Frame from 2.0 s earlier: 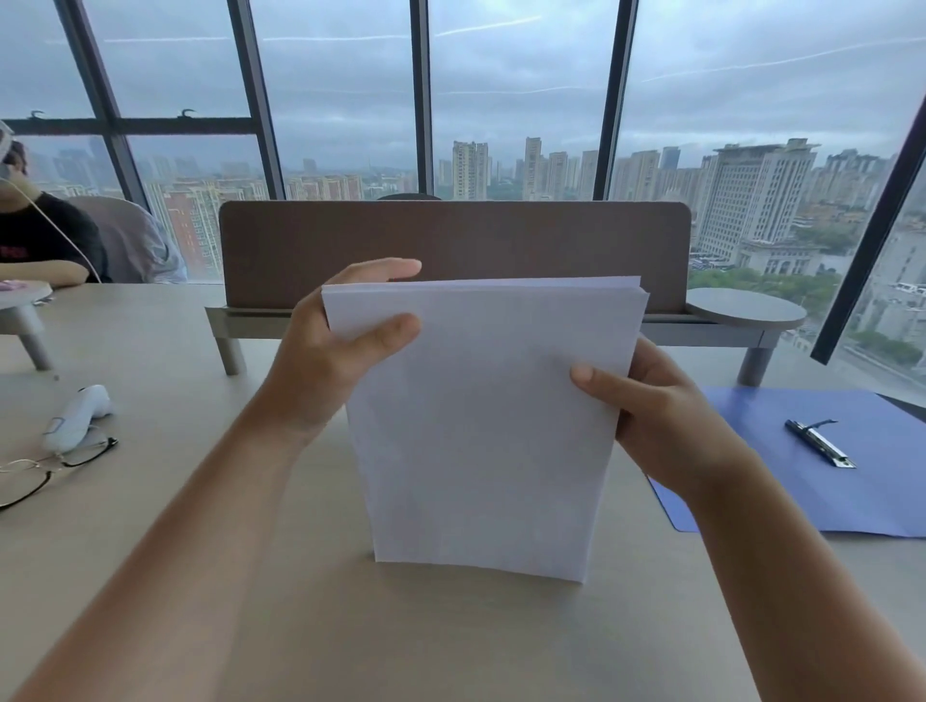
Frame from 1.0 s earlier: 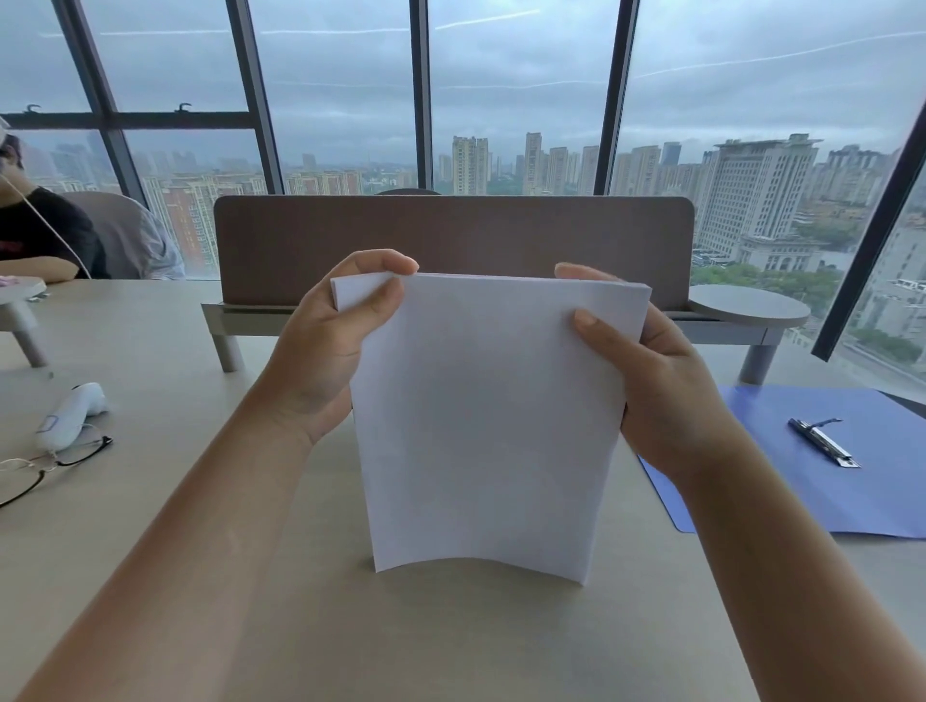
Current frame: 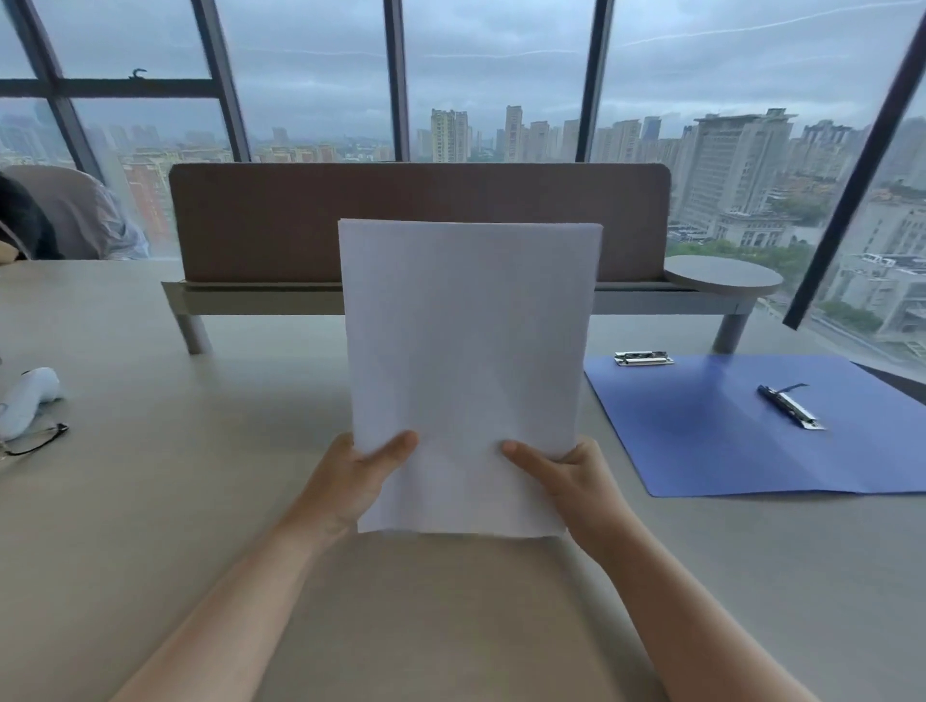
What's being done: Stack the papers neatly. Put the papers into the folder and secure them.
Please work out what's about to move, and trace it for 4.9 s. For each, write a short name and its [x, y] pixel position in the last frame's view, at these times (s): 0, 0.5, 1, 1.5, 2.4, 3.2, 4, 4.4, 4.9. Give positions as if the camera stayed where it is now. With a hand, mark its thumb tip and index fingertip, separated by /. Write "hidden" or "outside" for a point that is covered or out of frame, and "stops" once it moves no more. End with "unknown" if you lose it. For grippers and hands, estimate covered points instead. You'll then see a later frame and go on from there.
stack of white paper: [467, 376] [625, 405] [650, 405] [507, 400] [455, 422] [490, 462] [562, 493] [573, 481] [570, 472]
blue folder with metal clips: [767, 423] [811, 421] [830, 465] [520, 532] [438, 504] stops
left hand: [422, 431]/[419, 429] [580, 431]/[583, 437] [602, 429]/[606, 431] [459, 427]/[469, 437] [404, 447]/[410, 445] [418, 415]/[432, 406] [455, 438]/[459, 437] [450, 428]/[453, 428] [440, 427]/[446, 440]
right hand: [502, 447]/[501, 450] [725, 437]/[719, 440] [660, 490]/[643, 472] [383, 588]/[393, 517] [514, 408]/[489, 419] [532, 446]/[526, 450] [603, 475]/[597, 479] [612, 466]/[609, 469] [607, 457]/[603, 457]

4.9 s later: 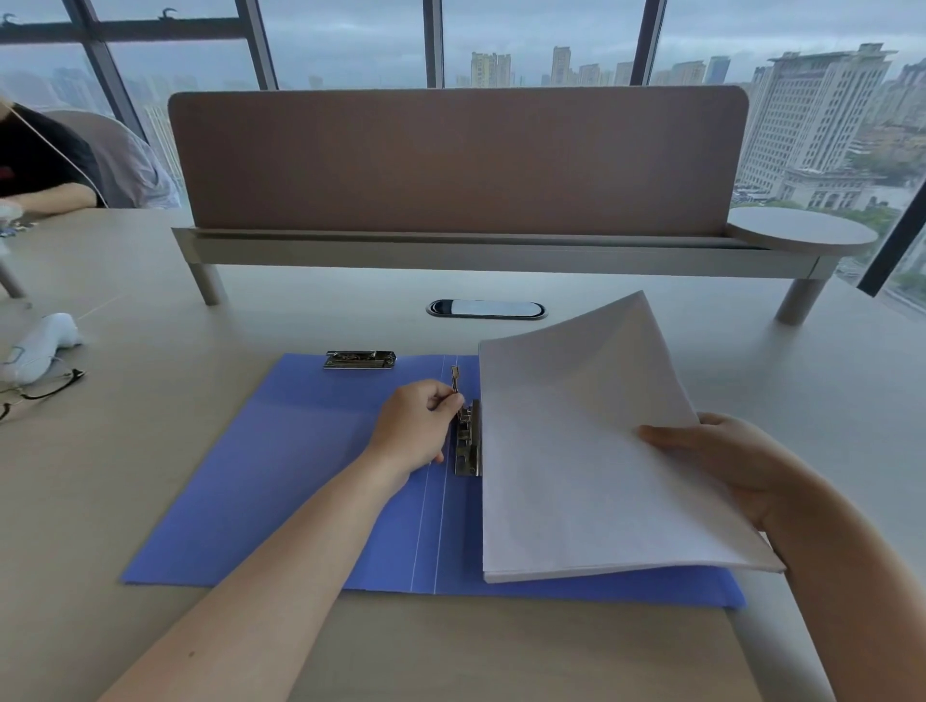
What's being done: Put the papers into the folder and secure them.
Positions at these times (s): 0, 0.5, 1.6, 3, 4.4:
stack of white paper: [596, 452] [592, 451] [576, 469] stops
blue folder with metal clips: [441, 478] [441, 478] [441, 478] [441, 478] [400, 471]
left hand: [452, 394]/[458, 408] [453, 391]/[461, 404] [460, 409]/[464, 405] [425, 484]/[455, 469] [357, 315]/[347, 294]
right hand: [641, 439]/[636, 438] [636, 441]/[628, 442] [640, 419]/[648, 446] [469, 489]/[477, 428] [437, 461]/[432, 444]

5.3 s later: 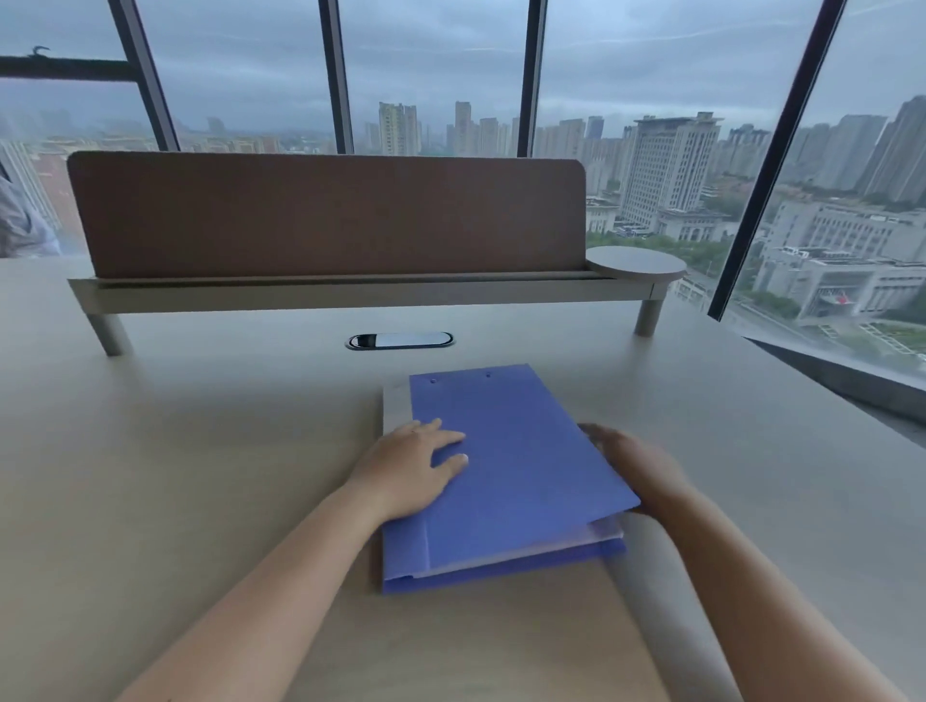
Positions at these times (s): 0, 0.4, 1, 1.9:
blue folder with metal clips: [499, 475] [480, 476] [608, 459] [711, 395]
left hand: [467, 456]/[466, 430] [437, 455]/[440, 429] [557, 436]/[554, 415] [653, 372]/[654, 361]
right hand: [583, 465]/[578, 426] [454, 440]/[454, 411] [567, 437]/[565, 411] [681, 376]/[675, 363]

